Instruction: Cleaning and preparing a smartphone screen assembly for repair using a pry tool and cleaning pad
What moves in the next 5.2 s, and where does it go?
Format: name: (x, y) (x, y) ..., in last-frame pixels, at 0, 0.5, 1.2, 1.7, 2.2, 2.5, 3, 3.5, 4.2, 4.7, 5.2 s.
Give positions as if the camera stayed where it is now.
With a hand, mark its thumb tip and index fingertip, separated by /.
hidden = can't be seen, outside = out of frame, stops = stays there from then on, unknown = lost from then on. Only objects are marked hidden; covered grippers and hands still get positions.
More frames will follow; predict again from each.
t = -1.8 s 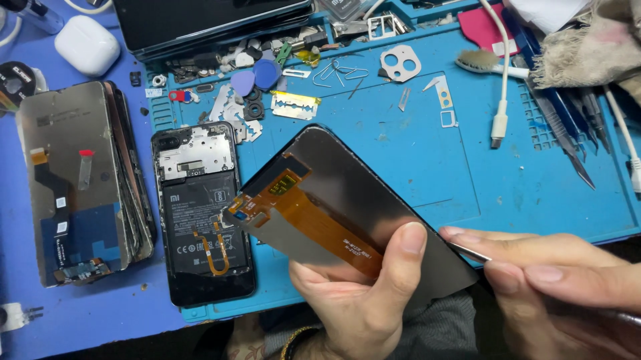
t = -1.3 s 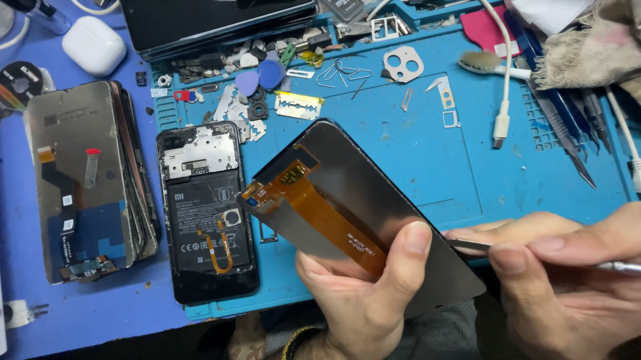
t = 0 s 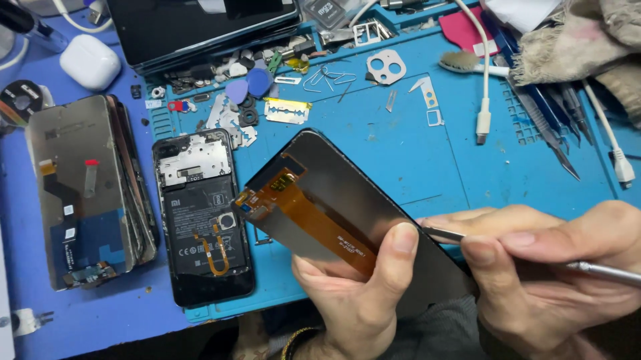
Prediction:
phone screen assembly with orange flex cable: (353, 226) (350, 219) (348, 230) (344, 229) (337, 221) (338, 227) (344, 230) (334, 233) (341, 231) (347, 229) (348, 229)
metal pry tool: (556, 262) (566, 273) (556, 278) (548, 281) (567, 298) (542, 275) (548, 282) (543, 295) (537, 279) (551, 290) (559, 305)
left hand: (402, 230)/(381, 222) (396, 218)/(364, 199) (400, 230)/(379, 225) (402, 233)/(383, 227) (384, 219)/(352, 200) (388, 229)/(372, 229) (396, 232)/(378, 233) (388, 229)/(369, 229) (389, 230)/(365, 223) (393, 229)/(375, 224) (392, 226)/(376, 228)
right hand: (478, 237)/(515, 244) (483, 232)/(483, 270) (476, 252)/(417, 240) (482, 258)/(436, 247) (491, 261)/(464, 263) (501, 266)/(462, 250) (517, 261)/(447, 242) (515, 274)/(458, 251) (491, 270)/(469, 254) (493, 278)/(487, 267) (508, 270)/(428, 279)

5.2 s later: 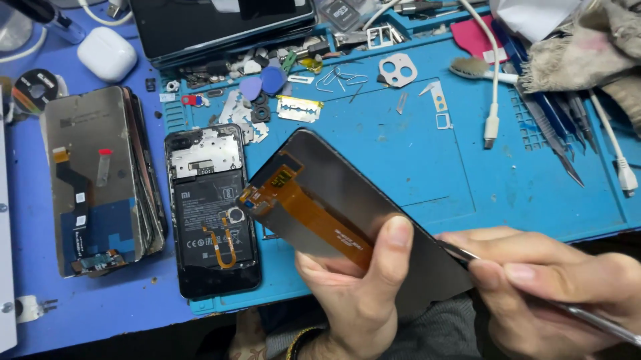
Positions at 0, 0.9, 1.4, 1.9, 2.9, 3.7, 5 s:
phone screen assembly with orange flex cable: (355, 226) (381, 236) (393, 238) (390, 228) (385, 231) (389, 232) (398, 262)
metal pry tool: (559, 304) (554, 278) (560, 252) (557, 251) (539, 267) (559, 292) (542, 283)
left hand: (397, 224)/(382, 227) (438, 244)/(430, 238) (452, 250)/(451, 242) (446, 237)/(445, 222) (445, 233)/(443, 216) (389, 196)/(388, 226) (400, 212)/(382, 204)
right hand: (510, 269)/(431, 278) (471, 225)/(472, 232) (467, 197)/(435, 198) (464, 187)/(489, 217) (455, 208)/(472, 214) (476, 240)/(492, 248) (445, 217)/(485, 252)

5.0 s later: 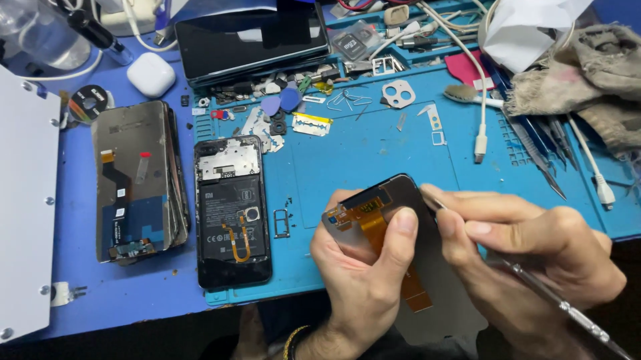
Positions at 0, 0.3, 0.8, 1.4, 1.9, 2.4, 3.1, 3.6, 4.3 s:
metal pry tool: (525, 276) (517, 281) (511, 288) (513, 288) (540, 282) (534, 282) (538, 274) (529, 285) (549, 280)
left hand: (403, 215)/(388, 209) (406, 216)/(387, 206) (409, 216)/(389, 208) (412, 220)/(388, 220) (410, 222)/(388, 223) (413, 228)/(389, 230) (415, 226)/(391, 230) (412, 226)/(389, 227) (402, 208)/(385, 209)
right hand: (442, 220)/(476, 250) (432, 237)/(465, 255) (439, 248)/(461, 259) (444, 260)/(463, 261) (455, 235)/(497, 263) (457, 233)/(497, 258) (460, 227)/(499, 253) (455, 238)/(490, 259) (468, 228)/(502, 249)

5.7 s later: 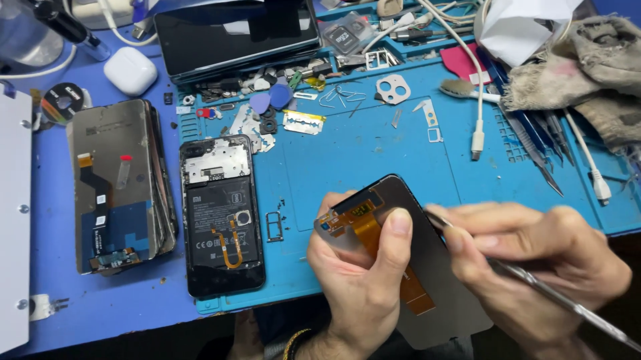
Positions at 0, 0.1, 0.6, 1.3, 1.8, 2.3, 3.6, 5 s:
metal pry tool: (533, 281) (529, 280) (526, 279) (532, 288) (530, 286) (527, 287) (520, 284) (523, 278)
right hand: (448, 237)/(490, 259) (444, 236)/(487, 254) (442, 233)/(484, 255) (440, 235)/(484, 260) (433, 230)/(482, 260) (437, 236)/(482, 259) (431, 224)/(472, 254) (425, 216)/(471, 250)

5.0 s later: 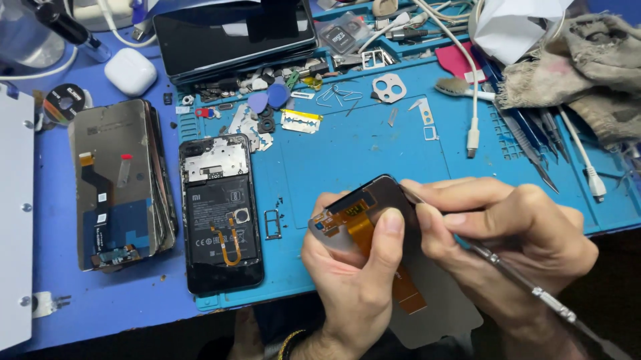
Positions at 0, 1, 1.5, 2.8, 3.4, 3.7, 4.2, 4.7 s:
metal pry tool: (511, 271) (505, 291) (506, 297) (515, 267) (515, 270) (514, 254) (523, 290) (512, 263)
left hand: (393, 217)/(374, 208) (392, 212)/(373, 213) (387, 215)/(368, 211) (392, 219)/(371, 218) (390, 219)/(372, 222) (394, 218)/(376, 221) (384, 216)/(363, 223) (389, 220)/(369, 227)
right hand: (416, 212)/(461, 245) (431, 253)/(456, 262) (430, 254)/(455, 265) (428, 216)/(469, 246) (428, 223)/(470, 251) (428, 210)/(471, 238) (443, 243)/(482, 267) (431, 221)/(470, 243)

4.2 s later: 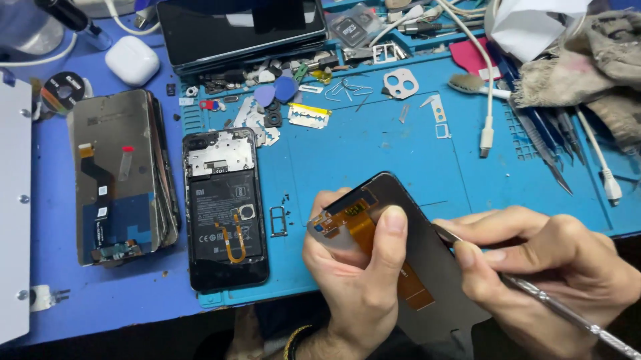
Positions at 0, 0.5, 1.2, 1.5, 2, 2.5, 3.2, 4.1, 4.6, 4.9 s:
metal pry tool: (541, 296) (529, 267) (528, 285) (532, 288) (529, 279) (553, 294) (532, 290) (538, 302) (526, 294) (524, 289)
right hand: (455, 244)/(496, 270) (442, 221)/(484, 245) (438, 232)/(482, 259) (441, 233)/(484, 259) (436, 228)/(477, 252) (473, 243)/(493, 262) (453, 251)/(492, 268) (462, 254)/(499, 278) (449, 250)/(479, 267) (446, 252)/(474, 260)

